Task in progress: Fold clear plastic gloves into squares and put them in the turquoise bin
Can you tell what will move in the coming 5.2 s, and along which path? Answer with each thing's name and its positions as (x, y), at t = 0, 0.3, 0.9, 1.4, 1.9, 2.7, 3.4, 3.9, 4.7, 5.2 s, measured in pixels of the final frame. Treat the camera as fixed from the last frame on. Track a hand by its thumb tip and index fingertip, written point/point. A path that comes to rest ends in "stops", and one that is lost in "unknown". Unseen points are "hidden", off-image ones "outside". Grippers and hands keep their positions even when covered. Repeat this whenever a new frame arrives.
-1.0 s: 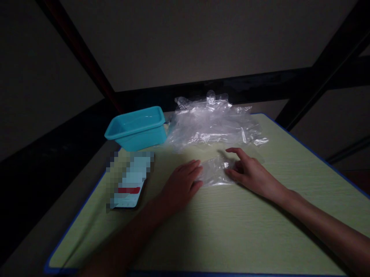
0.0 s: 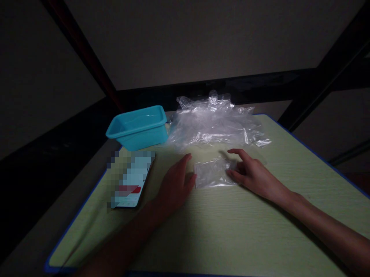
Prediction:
left hand: (192, 175)/(190, 157) (192, 172)/(191, 157) (193, 168)/(192, 154) (193, 167)/(192, 155) (192, 167)/(193, 154) (194, 166)/(200, 172) (191, 179)/(203, 174) (196, 179)/(202, 174) (198, 180)/(201, 174) (195, 179)/(202, 177)

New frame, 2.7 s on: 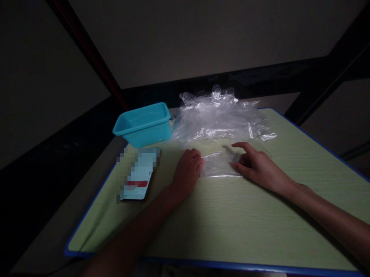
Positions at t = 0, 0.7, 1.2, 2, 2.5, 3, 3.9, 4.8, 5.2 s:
left hand: (198, 162)/(204, 167) (196, 173)/(207, 169) (200, 174)/(206, 169) (202, 175)/(205, 169) (199, 174)/(206, 172) (202, 174)/(205, 172) (203, 175)/(206, 169) (200, 171)/(206, 168) (200, 171)/(205, 169)
right hand: (232, 163)/(229, 149) (233, 161)/(231, 148) (232, 162)/(231, 148) (232, 162)/(230, 148) (233, 162)/(230, 147) (233, 162)/(231, 148) (244, 158)/(239, 149) (220, 206)/(206, 176) (220, 206)/(205, 180)

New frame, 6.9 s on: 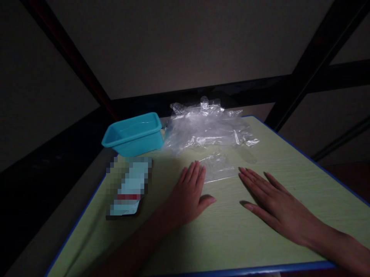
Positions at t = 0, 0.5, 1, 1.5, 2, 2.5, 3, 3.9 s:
folded clear plastic glove: (216, 168) (211, 171) (212, 171) (213, 172) (213, 172) (210, 172) (214, 185) (212, 184)
left hand: (215, 199)/(206, 170) (209, 194)/(205, 172) (207, 197)/(207, 173) (206, 198)/(207, 175) (205, 199)/(207, 176) (199, 182)/(203, 186) (184, 159)/(205, 171) (207, 178)/(207, 179)
right hand: (243, 206)/(236, 174) (218, 186)/(219, 185) (214, 194)/(217, 197) (214, 195)/(213, 195) (213, 194)/(211, 195) (214, 190)/(211, 183) (224, 185)/(226, 196) (213, 171)/(216, 174)

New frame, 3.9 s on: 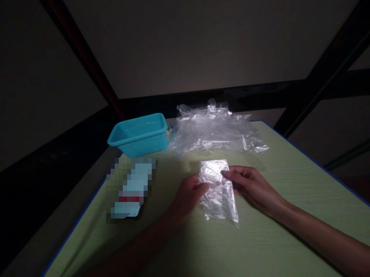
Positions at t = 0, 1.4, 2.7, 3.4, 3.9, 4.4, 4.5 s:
folded clear plastic glove: (218, 191) (217, 192) (221, 198) (224, 196) (215, 193) stops
left hand: (213, 185)/(213, 185) (203, 182)/(209, 179) (219, 215)/(223, 197) (220, 209)/(223, 197) (222, 206)/(222, 206) (226, 204)/(226, 206) (225, 204)/(225, 205)
right hand: (220, 177)/(223, 180) (225, 179)/(222, 178) (229, 184)/(232, 191) (238, 208)/(226, 200) (241, 210)/(230, 204) (242, 210)/(231, 206) (242, 211)/(232, 207)

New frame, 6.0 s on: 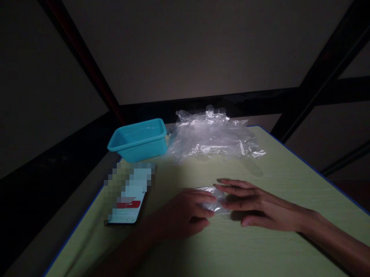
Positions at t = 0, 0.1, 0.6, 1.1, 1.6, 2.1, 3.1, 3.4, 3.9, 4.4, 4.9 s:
left hand: (208, 221)/(215, 223) (209, 221)/(215, 223) (226, 238)/(221, 199) (224, 242)/(220, 200) (223, 247)/(221, 202) (220, 250)/(219, 203) (203, 200)/(201, 188) (203, 201)/(200, 190) (205, 203)/(205, 183) (214, 201)/(204, 178) (213, 191)/(209, 203)
right hand: (240, 228)/(219, 208) (240, 235)/(218, 212) (243, 237)/(217, 213) (240, 234)/(217, 213) (241, 234)/(217, 213) (242, 235)/(217, 213) (241, 232)/(220, 219) (243, 225)/(219, 195) (228, 207)/(217, 176) (215, 180)/(217, 166) (222, 178)/(223, 168)

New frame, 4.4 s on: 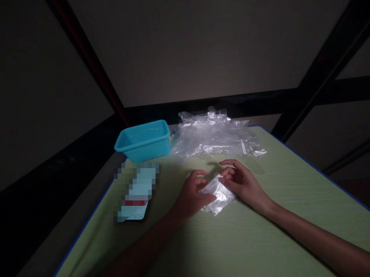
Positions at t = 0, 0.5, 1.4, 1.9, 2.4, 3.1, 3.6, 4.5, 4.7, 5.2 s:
folded clear plastic glove: (218, 195) (223, 194) (234, 199) (223, 196) (222, 195) (214, 186) (211, 184) (212, 186) (208, 184) (201, 171)
left hand: (218, 198)/(208, 177) (217, 188)/(213, 200) (223, 202)/(216, 213) (214, 189)/(210, 201) (214, 184)/(211, 194) (210, 175)/(211, 182) (207, 175)/(208, 182) (211, 177)/(212, 184) (211, 178)/(213, 183) (201, 169)/(202, 174)
right hand: (219, 178)/(220, 165) (225, 176)/(226, 166) (228, 179)/(228, 166) (221, 187)/(220, 167) (221, 184)/(220, 164) (218, 189)/(210, 169) (221, 186)/(211, 170) (218, 193)/(208, 180) (217, 191)/(208, 178) (216, 180)/(211, 171)

